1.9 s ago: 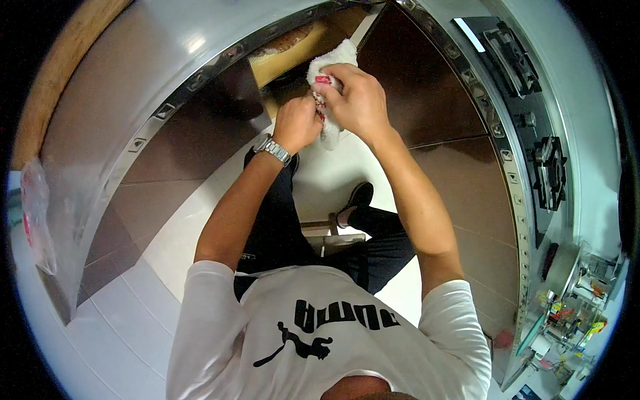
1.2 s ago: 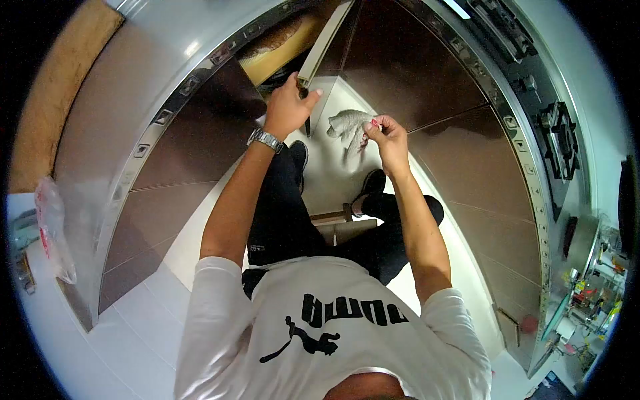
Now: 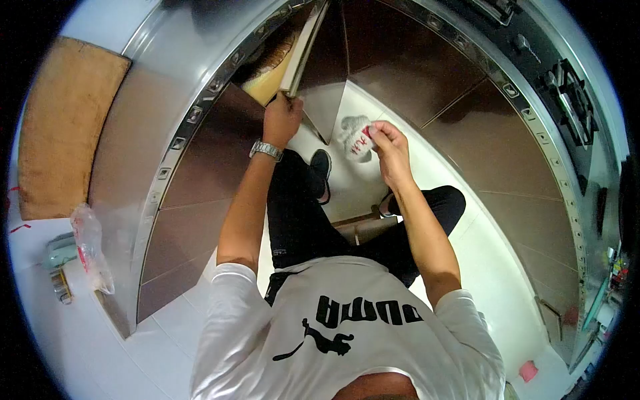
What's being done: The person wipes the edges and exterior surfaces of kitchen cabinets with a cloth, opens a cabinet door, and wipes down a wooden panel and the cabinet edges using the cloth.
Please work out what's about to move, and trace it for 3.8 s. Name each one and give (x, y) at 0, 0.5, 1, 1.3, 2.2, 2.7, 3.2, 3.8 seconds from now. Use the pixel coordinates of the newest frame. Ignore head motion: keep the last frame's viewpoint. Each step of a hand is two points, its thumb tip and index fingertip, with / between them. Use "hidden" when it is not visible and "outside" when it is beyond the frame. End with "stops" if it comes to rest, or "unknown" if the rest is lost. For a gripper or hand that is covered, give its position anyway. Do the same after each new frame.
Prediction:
white cloth with red lettering: (357, 140) (328, 113) (319, 94) (325, 99) (333, 103) (336, 112) (340, 116) (330, 81)
dark brown cabinet door: (316, 70) (318, 60) (323, 54) (326, 55) (329, 57) (328, 58) (329, 58) (328, 52)
left hand: (301, 98)/(290, 101) (319, 103)/(306, 96) (330, 112)/(320, 102) (332, 113)/(323, 102) (335, 115)/(324, 94) (330, 111)/(326, 101) (338, 109)/(326, 98) (332, 109)/(325, 101)
right hand: (371, 129)/(368, 129) (337, 94)/(338, 91) (316, 95)/(322, 86) (321, 93)/(328, 87) (330, 94)/(335, 89) (335, 95)/(340, 91) (331, 89)/(336, 88) (330, 90)/(328, 74)

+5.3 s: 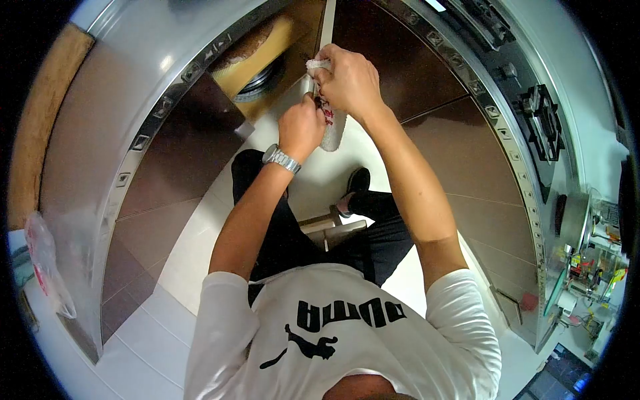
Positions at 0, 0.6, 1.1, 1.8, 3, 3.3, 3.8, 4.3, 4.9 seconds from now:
white cloth with red lettering: (326, 104) (318, 78) (323, 45) (373, 52) (326, 30) (312, 80) (358, 155) (344, 156) (323, 158)
dark brown cabinet door: (324, 42) (314, 42) (291, 64) (319, 57) (309, 75) (300, 50) (277, 69) (270, 72) (270, 72)
left hand: (317, 114)/(310, 106) (313, 109)/(301, 105) (289, 104)/(256, 93) (349, 113)/(316, 116) (340, 109)/(307, 116) (319, 98)/(289, 109) (270, 91)/(239, 102) (214, 48)/(188, 55) (207, 53)/(191, 61)
right hand: (317, 70)/(322, 60) (310, 81)/(321, 67) (314, 71)/(316, 63) (390, 44)/(383, 42) (335, 37)/(327, 27) (341, 97)/(334, 83) (368, 148)/(359, 142) (351, 158)/(349, 143) (331, 151)/(326, 148)

